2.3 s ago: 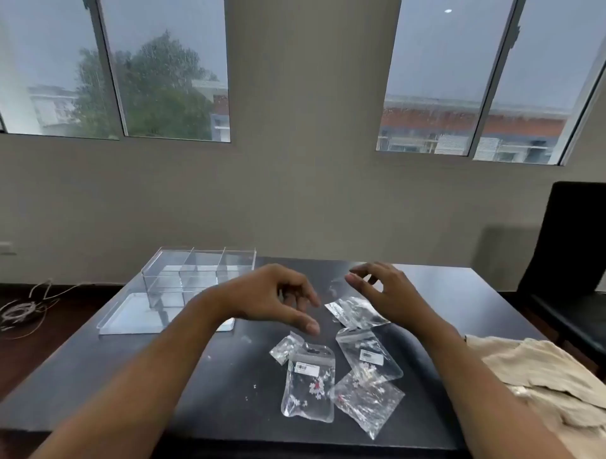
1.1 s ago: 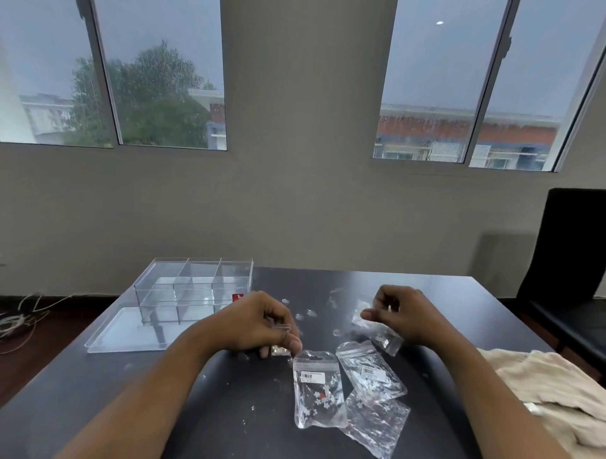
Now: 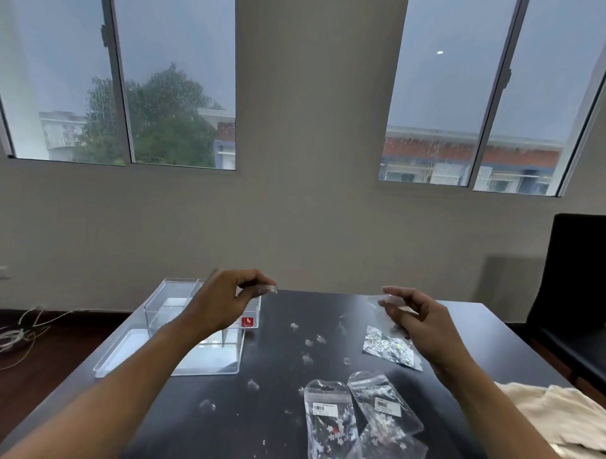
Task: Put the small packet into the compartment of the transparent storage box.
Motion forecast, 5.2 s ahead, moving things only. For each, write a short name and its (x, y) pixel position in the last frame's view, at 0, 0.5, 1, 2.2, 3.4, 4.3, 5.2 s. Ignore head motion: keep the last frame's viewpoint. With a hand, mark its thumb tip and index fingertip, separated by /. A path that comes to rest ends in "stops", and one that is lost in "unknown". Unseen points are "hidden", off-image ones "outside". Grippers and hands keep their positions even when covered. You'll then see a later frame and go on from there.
tiny clear packet: (270, 289) (217, 273) (210, 290) hidden (202, 314) stops
small clear plastic packet: (390, 309) (305, 293) (251, 291) hidden (229, 302) hidden hidden
labeled zip bag with pink and red charms: (330, 419) (330, 419) (330, 419) (330, 419) (319, 415) (221, 278) (199, 273)
labeled zip bag with white charms: (384, 405) (384, 405) (384, 405) (384, 405) (386, 406) (284, 283) (239, 292)
left hand: (268, 289)/(274, 286) (220, 269)/(221, 266) (211, 276)/(211, 279) (237, 294)/(241, 295) (313, 373)/(310, 369) (214, 256)/(207, 252) (191, 247)/(191, 253)
right hand: (387, 308)/(384, 294) (312, 276)/(311, 285) (263, 285)/(268, 272) (259, 305)/(249, 293) (351, 385)/(360, 367) (275, 260)/(285, 258) (250, 282)/(246, 278)

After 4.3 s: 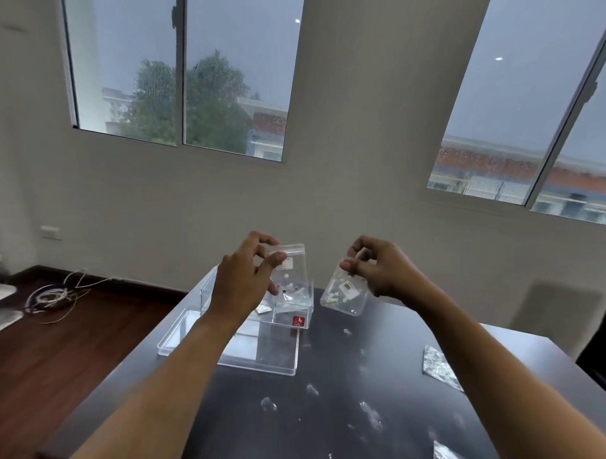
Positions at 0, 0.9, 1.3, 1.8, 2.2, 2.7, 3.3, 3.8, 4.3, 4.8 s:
labeled zip bag with pink and red charms: (288, 274) (263, 266) (260, 281) (257, 279) (263, 284) (263, 284) (261, 288) (265, 290) (264, 285) (265, 284)
labeled zip bag with white charms: (347, 288) (293, 289) (292, 294) (287, 293) (283, 297) stops
left hand: (282, 250)/(275, 246) (258, 239)/(256, 244) (259, 262)/(252, 258) (245, 263)/(243, 252) (257, 271)/(257, 267) (252, 266)/(254, 271) (246, 280)/(257, 272) (256, 280)/(254, 284) (251, 274)/(260, 267) (251, 272)/(259, 269)
right hand: (342, 263)/(353, 262) (304, 280)/(301, 276) (303, 287)/(296, 276) (275, 306)/(276, 291) (280, 308)/(282, 315) (294, 304)/(288, 306) (290, 305)/(294, 309) (286, 307)/(286, 317) stops

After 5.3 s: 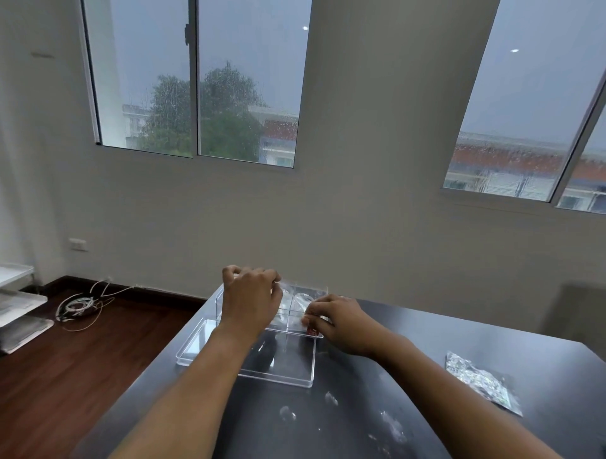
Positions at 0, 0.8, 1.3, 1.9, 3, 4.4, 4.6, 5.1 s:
square clear packet with pinkish bits: hidden hidden outside outside (451, 421) (248, 272) (250, 274) (229, 282)
packet of silver decorations: (483, 382) (483, 382) (483, 382) (483, 382) (487, 396) (335, 282) (307, 280) (261, 277)
left hand: (275, 282)/(276, 283) (271, 284)/(265, 302) (304, 289)/(303, 290) outside/(482, 456) (483, 424)/(468, 419) (244, 268)/(247, 259) (241, 274)/(237, 265) (232, 279)/(231, 269)
right hand: (304, 315)/(305, 325) (308, 319)/(303, 322) (389, 330)/(373, 318) (500, 404)/(485, 373) (519, 404)/(503, 395) (340, 288)/(342, 278) (314, 286)/(324, 275) (274, 278)/(275, 276)

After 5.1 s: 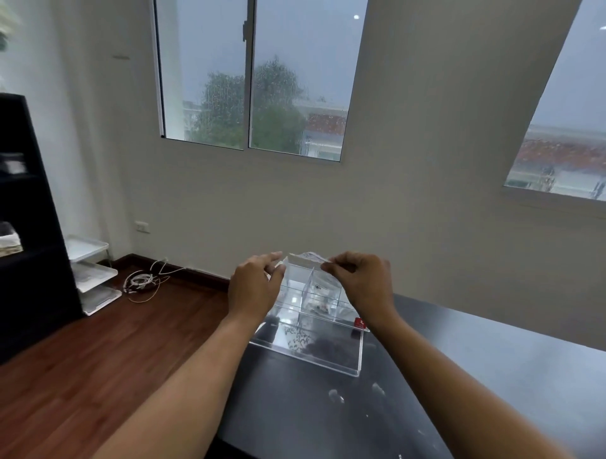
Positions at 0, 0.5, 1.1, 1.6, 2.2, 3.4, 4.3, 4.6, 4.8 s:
square clear packet with pinkish bits: (279, 267) (277, 279) hidden hidden hidden hidden (293, 297) stops
packet of silver decorations: (312, 263) (294, 263) (291, 275) (294, 277) stops
transparent rectangular lid: (301, 344) (301, 344) (301, 344) (301, 344) (301, 344) (296, 341) (302, 326) (308, 300) (317, 271)
left hand: (284, 263)/(283, 254) (289, 265)/(288, 267) (282, 257)/(283, 271) (290, 273)/(285, 282) (283, 277)/(288, 289) (289, 278)/(293, 285) (291, 339)/(288, 323) (284, 297)/(275, 281) (296, 261)/(287, 244)
right hand: (325, 265)/(326, 264) (305, 267)/(301, 262) (296, 276)/(295, 278) (298, 279)/(298, 290) (296, 303)/(301, 293) (310, 365)/(314, 356) (322, 332)/(329, 336) (336, 298)/(343, 302) (338, 297)/(343, 246)

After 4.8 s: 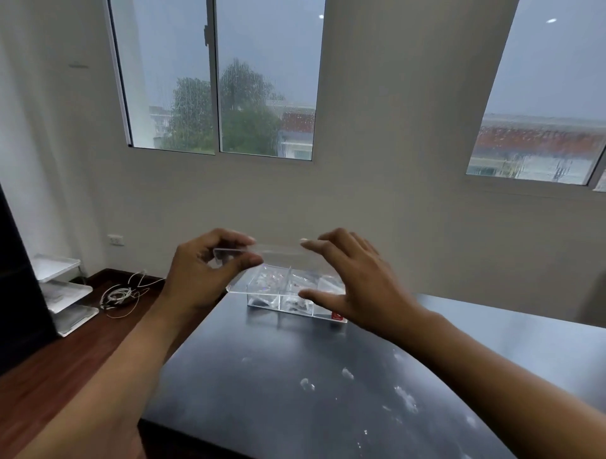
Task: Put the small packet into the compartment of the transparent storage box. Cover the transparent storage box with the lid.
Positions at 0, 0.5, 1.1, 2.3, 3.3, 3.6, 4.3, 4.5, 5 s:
transparent rectangular lid: (282, 269) (307, 242) (308, 261) (306, 276) (302, 274) (301, 275) (301, 274) (301, 275) (296, 275)
left hand: (261, 260)/(252, 245) (266, 223)/(250, 213) (258, 250)/(257, 245) (255, 263)/(258, 266) (254, 264)/(257, 265) (252, 266)/(255, 265) (250, 267)/(254, 266) (249, 269)/(254, 267) (243, 268)/(249, 264)
right hand: (302, 291)/(305, 243) (335, 282)/(339, 214) (327, 294)/(355, 236) (327, 307)/(357, 262) (337, 303)/(346, 280) (342, 300)/(347, 281) (346, 295)/(351, 277) (345, 297)/(350, 279) (339, 300)/(342, 284)

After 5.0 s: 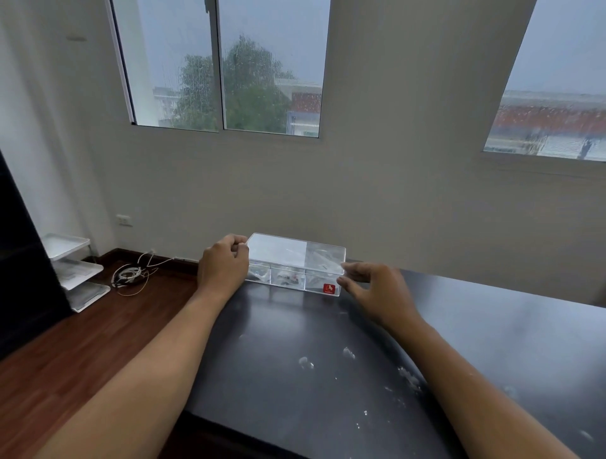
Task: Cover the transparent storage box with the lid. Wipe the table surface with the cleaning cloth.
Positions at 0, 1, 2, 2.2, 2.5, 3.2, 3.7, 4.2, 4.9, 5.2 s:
beige cleaning cloth: hidden hidden outside outside outside outside outside outside (457, 396) (435, 375)
left hand: (240, 245)/(246, 242) (238, 249)/(240, 242) (432, 291)/(432, 272) (513, 328)/(508, 298) outside outside outside outside (338, 349)/(342, 324) (305, 372)/(297, 322)
right hand: (339, 279)/(343, 262) (335, 277)/(331, 267) (490, 299)/(487, 281) (573, 319)/(564, 300) outside outside outside outside (400, 387)/(391, 347) (398, 370)/(400, 326)

